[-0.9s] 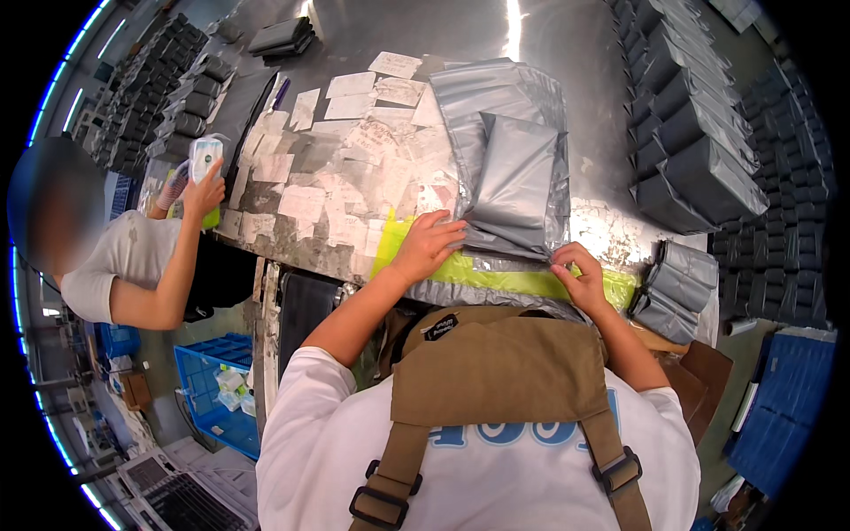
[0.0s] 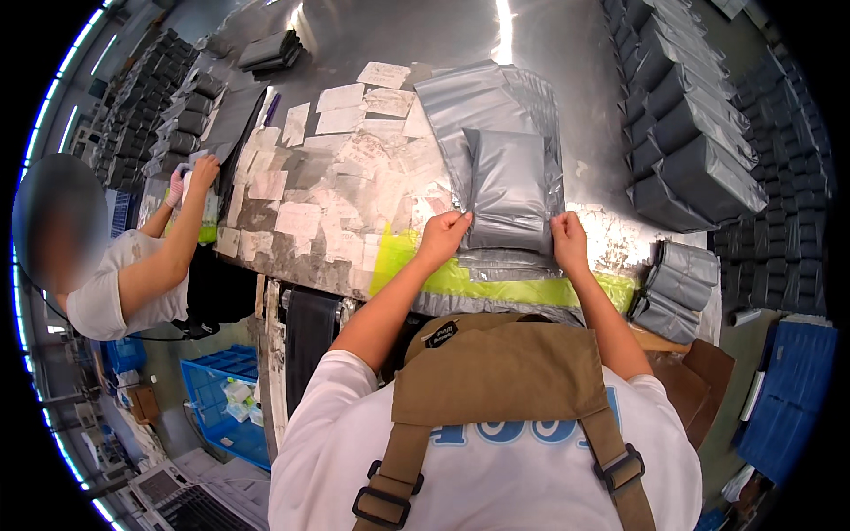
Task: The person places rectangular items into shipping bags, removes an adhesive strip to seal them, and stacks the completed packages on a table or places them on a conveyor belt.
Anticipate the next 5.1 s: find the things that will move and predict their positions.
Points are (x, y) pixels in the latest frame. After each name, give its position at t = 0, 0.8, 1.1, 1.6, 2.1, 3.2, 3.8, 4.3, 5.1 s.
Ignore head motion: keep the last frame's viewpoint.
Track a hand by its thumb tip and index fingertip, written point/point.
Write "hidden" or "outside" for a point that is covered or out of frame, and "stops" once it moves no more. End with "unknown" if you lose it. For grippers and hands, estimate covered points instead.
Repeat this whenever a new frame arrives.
filled gray shipping bag: (509, 190) (502, 174) (585, 189) (667, 222) (665, 182) (679, 194) stops
white and green tissue pack: hidden hidden hidden hidden hidden (317, 317) (377, 216) (587, 215) (517, 257)
left hand: (469, 215)/(458, 233) (478, 203)/(464, 169) (541, 245)/(533, 182) (517, 261)/(517, 241) (521, 249)/(522, 234) (290, 321)/(282, 323) (335, 221)/(348, 218) (485, 214)/(489, 200) (473, 194)/(476, 181)
right hand: (552, 217)/(555, 223) (543, 189)/(552, 163) (606, 220)/(616, 183) (687, 247)/(694, 200) (689, 207)/(694, 163) (514, 214)/(517, 182) (489, 227)/(490, 193) (605, 226)/(613, 212) (544, 257)/(552, 240)

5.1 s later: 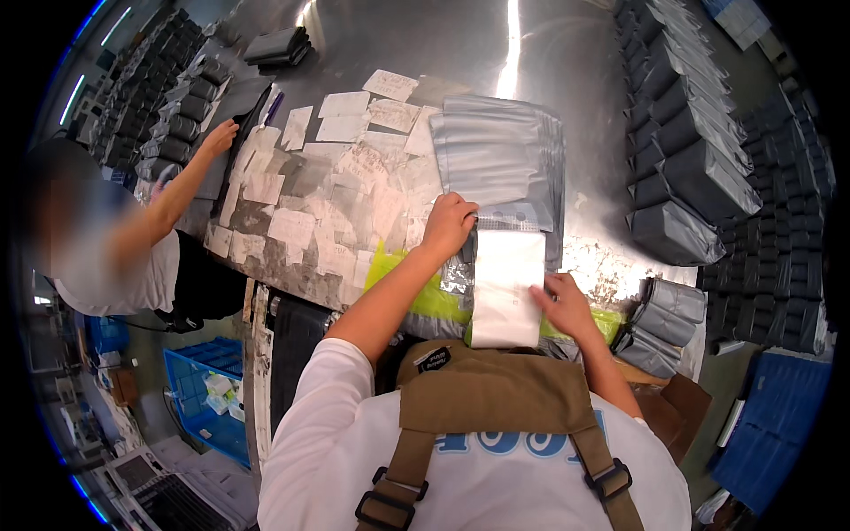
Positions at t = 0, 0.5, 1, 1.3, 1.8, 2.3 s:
gray plastic shipping bag: (491, 170) (504, 170) (519, 188) (518, 184) (497, 266) (503, 221)
left hand: (470, 218)/(475, 206) (474, 225)/(475, 218) (476, 237)/(476, 219) (470, 231)/(469, 221) (448, 329)/(447, 328) (471, 288)/(461, 286)
right hand: (535, 288)/(545, 271) (555, 234)/(556, 229) (549, 254)/(555, 242) (544, 255)/(544, 253) (531, 345)/(530, 346) (509, 305)/(506, 292)

